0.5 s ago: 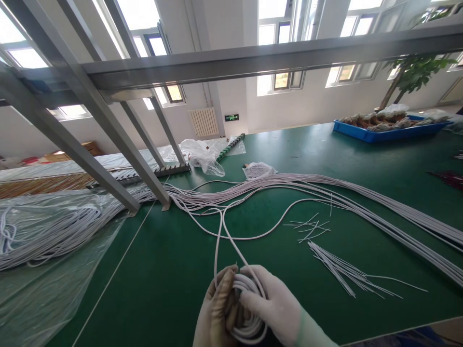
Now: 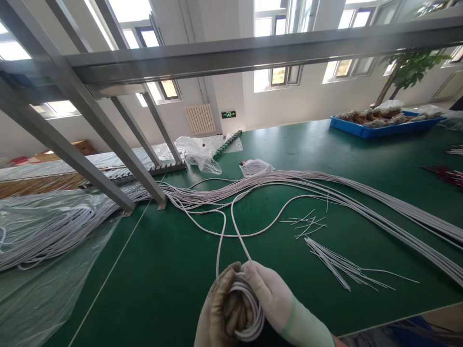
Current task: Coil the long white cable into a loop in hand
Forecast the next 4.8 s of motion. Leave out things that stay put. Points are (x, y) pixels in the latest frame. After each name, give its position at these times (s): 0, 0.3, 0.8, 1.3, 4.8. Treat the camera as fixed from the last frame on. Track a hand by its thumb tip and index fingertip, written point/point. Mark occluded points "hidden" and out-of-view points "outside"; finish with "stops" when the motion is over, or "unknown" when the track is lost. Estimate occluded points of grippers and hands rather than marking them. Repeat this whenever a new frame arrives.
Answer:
left hand: (228, 279)/(231, 270) (226, 275)/(230, 267) (236, 276)/(233, 268) (231, 289)/(222, 276) (238, 294)/(236, 274)
right hand: (244, 261)/(236, 285) (245, 247)/(238, 272) (234, 274)/(230, 282) (239, 278)/(233, 280) (248, 309)/(243, 267)

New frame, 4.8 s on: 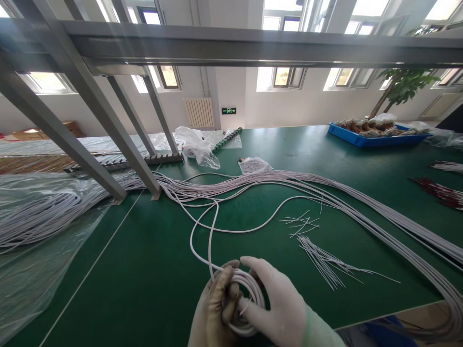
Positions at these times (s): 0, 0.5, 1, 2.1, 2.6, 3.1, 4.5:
long white cable: (244, 301) (251, 302) (250, 308) (244, 309) (246, 313) hidden (248, 312)
white twist tie: (243, 310) (263, 261) (260, 263) (251, 275) (253, 274) hidden hidden
left hand: (231, 288)/(230, 268) (232, 274)/(240, 270) (252, 280)/(247, 270) (245, 285)/(241, 275) (248, 291)/(246, 287) unknown
right hand: (241, 303)/(238, 261) (255, 281)/(243, 272) (253, 274)/(242, 270) (255, 270)/(250, 270) (257, 292)/(248, 288) (257, 289)/(257, 295) (257, 292)/(269, 301)

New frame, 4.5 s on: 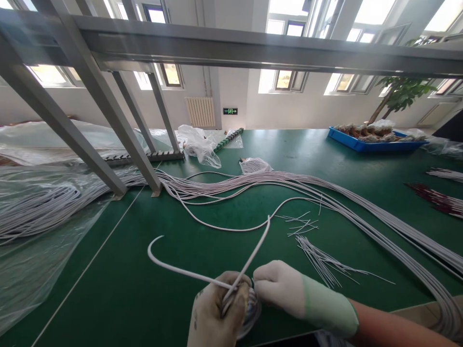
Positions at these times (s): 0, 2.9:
long white cable: (247, 308) (227, 281)
left hand: (247, 279)/(246, 287) (210, 254)/(227, 255)
right hand: (256, 289)/(268, 298) (231, 302)/(227, 291)

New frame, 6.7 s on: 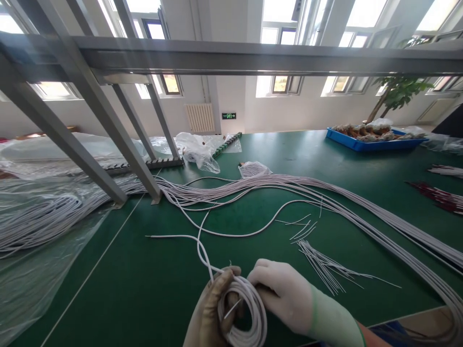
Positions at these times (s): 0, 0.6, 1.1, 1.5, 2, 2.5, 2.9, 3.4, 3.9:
long white cable: (243, 311) (244, 311) (243, 310) (244, 308) (253, 312) (245, 307) (240, 308) (243, 315) (248, 323)
white twist tie: (232, 309) (254, 328) (248, 321) (245, 304) (259, 263) (252, 264) (246, 264) (242, 278) (242, 277)
left hand: (227, 290)/(230, 275) (230, 271)/(236, 272) (224, 272)/(234, 271) (231, 289)/(234, 275) (242, 273)/(245, 269) (252, 281)/(243, 272) (238, 281)/(235, 270) unknown
right hand: (252, 289)/(246, 296) (246, 293)/(238, 265) (256, 317)/(235, 265) (238, 313)/(237, 264) (250, 276)/(243, 277) (244, 269)/(237, 266) (257, 249)/(245, 250) (253, 286)/(241, 286) (260, 294)/(264, 302)

